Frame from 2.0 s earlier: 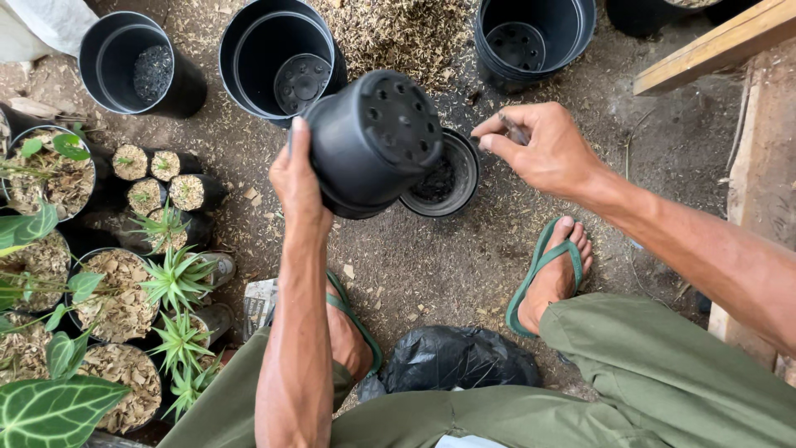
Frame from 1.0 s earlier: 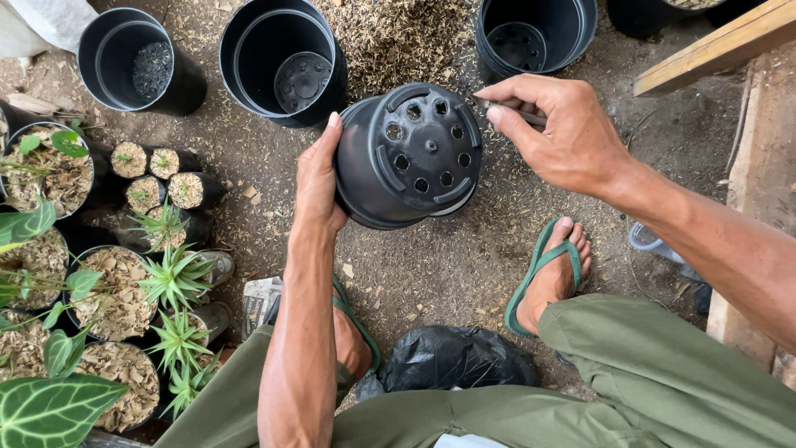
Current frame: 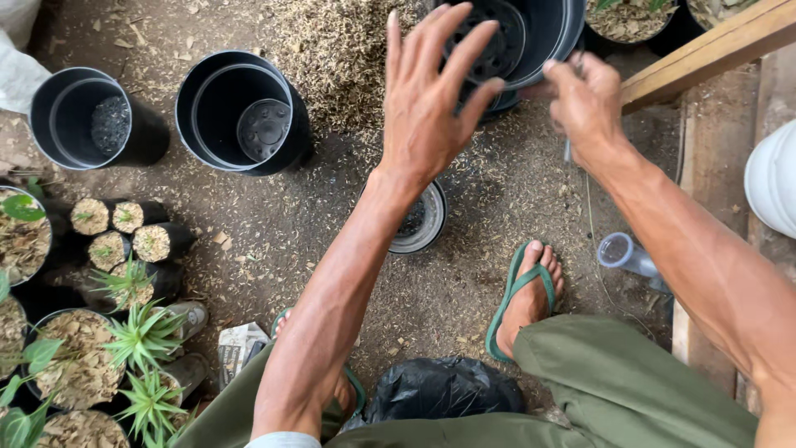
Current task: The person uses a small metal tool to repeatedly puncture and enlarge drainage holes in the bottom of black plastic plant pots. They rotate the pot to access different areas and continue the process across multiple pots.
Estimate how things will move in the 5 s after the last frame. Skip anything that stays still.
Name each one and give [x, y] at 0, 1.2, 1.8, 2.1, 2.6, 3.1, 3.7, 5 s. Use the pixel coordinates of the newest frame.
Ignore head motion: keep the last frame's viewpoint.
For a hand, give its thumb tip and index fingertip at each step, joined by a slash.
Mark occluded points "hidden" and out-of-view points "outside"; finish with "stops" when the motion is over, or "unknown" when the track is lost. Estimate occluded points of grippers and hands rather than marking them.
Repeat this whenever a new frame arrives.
black plastic plant pot: [239, 112] [258, 90] [395, 127] [421, 162] [418, 164] [411, 171] [412, 174] [440, 173]
small metal tool: [568, 147] [337, 119] [505, 89] [482, 121] [479, 125] [508, 128] [473, 139] [510, 138]
left hand: [491, 90]/[479, 28] [323, 117]/[322, 122] [327, 97]/[339, 112] [353, 129]/[374, 133] [351, 132]/[367, 139] [350, 131]/[362, 133] [345, 137]/[360, 139] [389, 192]/[404, 161]
right hand: [549, 66]/[546, 69] [339, 122]/[331, 115] [476, 91]/[469, 74] [492, 131]/[490, 121] [491, 131]/[490, 122] [480, 135]/[478, 129] [481, 146]/[480, 135] [486, 142]/[481, 129]

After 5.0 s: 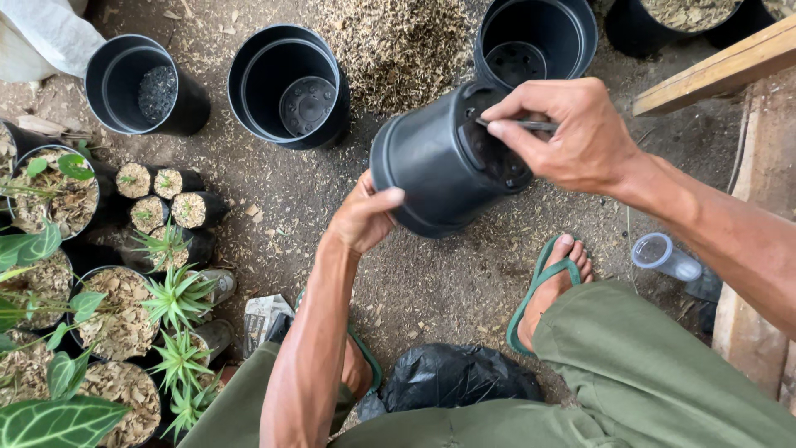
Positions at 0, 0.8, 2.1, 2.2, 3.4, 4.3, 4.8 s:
black plastic plant pot: [448, 162] [413, 139] [411, 177] [413, 183] [427, 186] [422, 188] [422, 195]
small metal tool: [522, 124] [509, 143] [494, 144] [494, 146] [469, 139] [501, 142] [497, 147]
left hand: [397, 182]/[412, 149] [402, 167]/[406, 151] [366, 162]/[401, 156] [368, 164]/[401, 159] [370, 138]/[390, 143] [373, 137]/[386, 149] [376, 142]/[386, 155]
right hand: [497, 129]/[492, 116] [480, 148]/[472, 144] [460, 154]/[457, 140] [460, 151]/[460, 145] [479, 150]/[478, 137] [495, 148]/[477, 131] [497, 163]/[485, 149]

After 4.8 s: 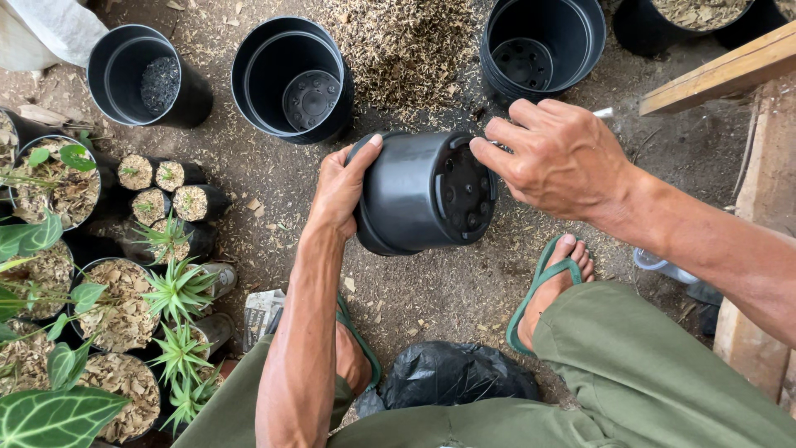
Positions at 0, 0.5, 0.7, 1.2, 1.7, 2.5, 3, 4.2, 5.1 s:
black plastic plant pot: [423, 192] [427, 194] [433, 196] [430, 197] [427, 184] [426, 156] [428, 148] [415, 124] [420, 142]
small metal tool: [500, 144] [509, 158] [506, 147] [509, 156] [513, 154] [477, 144] [507, 144] [512, 153] [487, 166]
left hand: [377, 138]/[387, 151] [381, 140]/[394, 147] [383, 142]/[399, 151] [380, 140]/[396, 145] [372, 136]/[389, 139] [369, 145]/[380, 140] [381, 149]/[396, 136] [397, 166]/[405, 150] [400, 175]/[408, 166]
right hand: [500, 160]/[488, 146] [492, 165]/[488, 156] [495, 167]/[488, 152] [492, 177]/[492, 163] [486, 165]/[488, 158] [486, 151]/[486, 154] [482, 153]/[486, 139] [480, 155]/[484, 162] [481, 165]/[486, 178]

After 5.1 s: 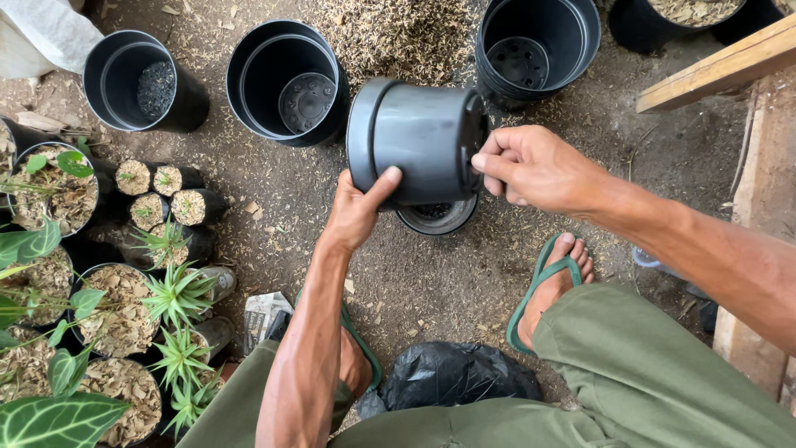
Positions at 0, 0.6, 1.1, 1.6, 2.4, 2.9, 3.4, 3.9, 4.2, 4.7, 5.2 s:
black plastic plant pot: [415, 142] [421, 162] [428, 168] [430, 169] [427, 174] [430, 177] [430, 164] [417, 138] [412, 135] [412, 153] [413, 170]
small metal tool: [483, 164] [496, 124] [471, 124] [514, 120] [480, 139] [479, 150] [520, 149] [504, 138] [480, 137] [513, 172] [475, 127]
left hand: [396, 175]/[405, 166] [357, 137]/[374, 127] [369, 133]/[386, 128] [370, 132]/[387, 129] [379, 137]/[388, 134] [378, 137]/[390, 133] [378, 143]/[384, 135] [380, 151]/[374, 138] [392, 161]/[384, 146] [387, 156]/[381, 144] [350, 139]/[367, 136]
right hand: [477, 164]/[482, 177] [485, 135]/[487, 117] [478, 134]/[475, 123] [483, 134]/[477, 121] [485, 148]/[485, 133] [491, 159]/[481, 143] [482, 149]/[479, 138] [481, 143]/[479, 144] [486, 138]/[485, 153] [479, 150]/[478, 170] [490, 135]/[488, 123]

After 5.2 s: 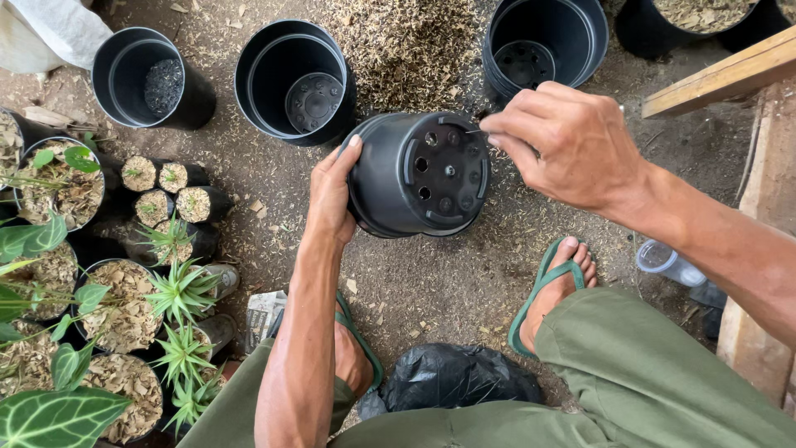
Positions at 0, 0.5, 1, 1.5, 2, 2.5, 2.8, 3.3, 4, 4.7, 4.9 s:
black plastic plant pot: [417, 173] [421, 174] [420, 176] [423, 175] [417, 171] [421, 159] [433, 136] [420, 152] [413, 138] [418, 140] [395, 141]
small metal tool: [480, 132] [519, 126] [518, 128] [518, 128] [481, 141] [518, 140] [489, 117] [473, 149] [516, 155] [479, 171] [468, 176]
left hand: [355, 142]/[372, 138] [360, 141]/[377, 136] [364, 141]/[378, 138] [362, 138]/[376, 135] [361, 136]/[369, 131] [356, 142]/[366, 134] [395, 166]/[398, 147] [376, 154]/[388, 135] [379, 163]/[386, 141] [410, 198]/[410, 198] [389, 180]/[389, 180]
right hand: [495, 140]/[493, 128] [489, 143]/[486, 131] [492, 144]/[488, 130] [494, 144]/[489, 128] [486, 147]/[489, 139] [487, 141]/[485, 131] [497, 125]/[494, 116] [482, 157]/[481, 143] [483, 159]/[478, 151] [468, 177]/[472, 190] [480, 175]/[485, 185]

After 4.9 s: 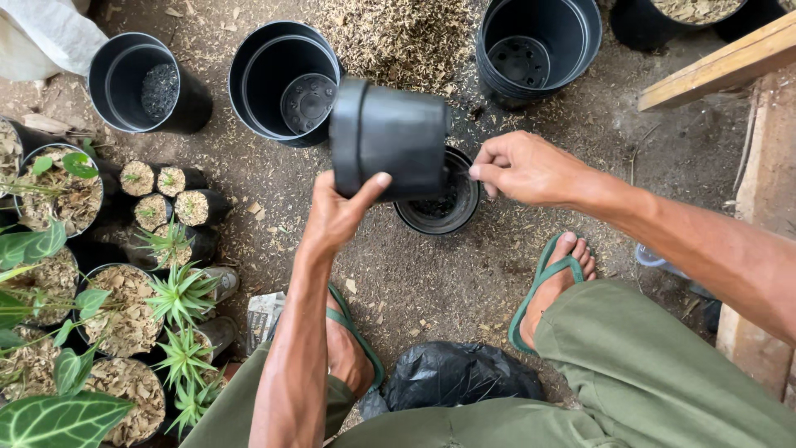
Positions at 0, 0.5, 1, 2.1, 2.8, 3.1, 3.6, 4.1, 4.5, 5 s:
black plastic plant pot: [389, 139] [418, 179] [425, 184] [427, 188] [422, 191] [423, 189] [420, 189] [426, 191] stops
small metal tool: [464, 173] [450, 135] [502, 120] [488, 128] [520, 120] [489, 132] [490, 138] [469, 156] [521, 120] [490, 133]
left hand: [385, 179]/[385, 179] [359, 140]/[379, 137] [367, 140]/[388, 139] [371, 140]/[391, 146] [374, 143]/[386, 146] [377, 143]/[388, 145] [373, 144]/[386, 143] [375, 144]/[389, 142] stops
right hand: [475, 172]/[481, 181] [469, 146]/[469, 135] [473, 142]/[471, 131] [483, 147]/[464, 133] [483, 151]/[471, 134] [482, 145]/[470, 137] [491, 157]/[475, 143] [479, 162]/[472, 151] [486, 150]/[469, 138] [494, 152]/[474, 137]

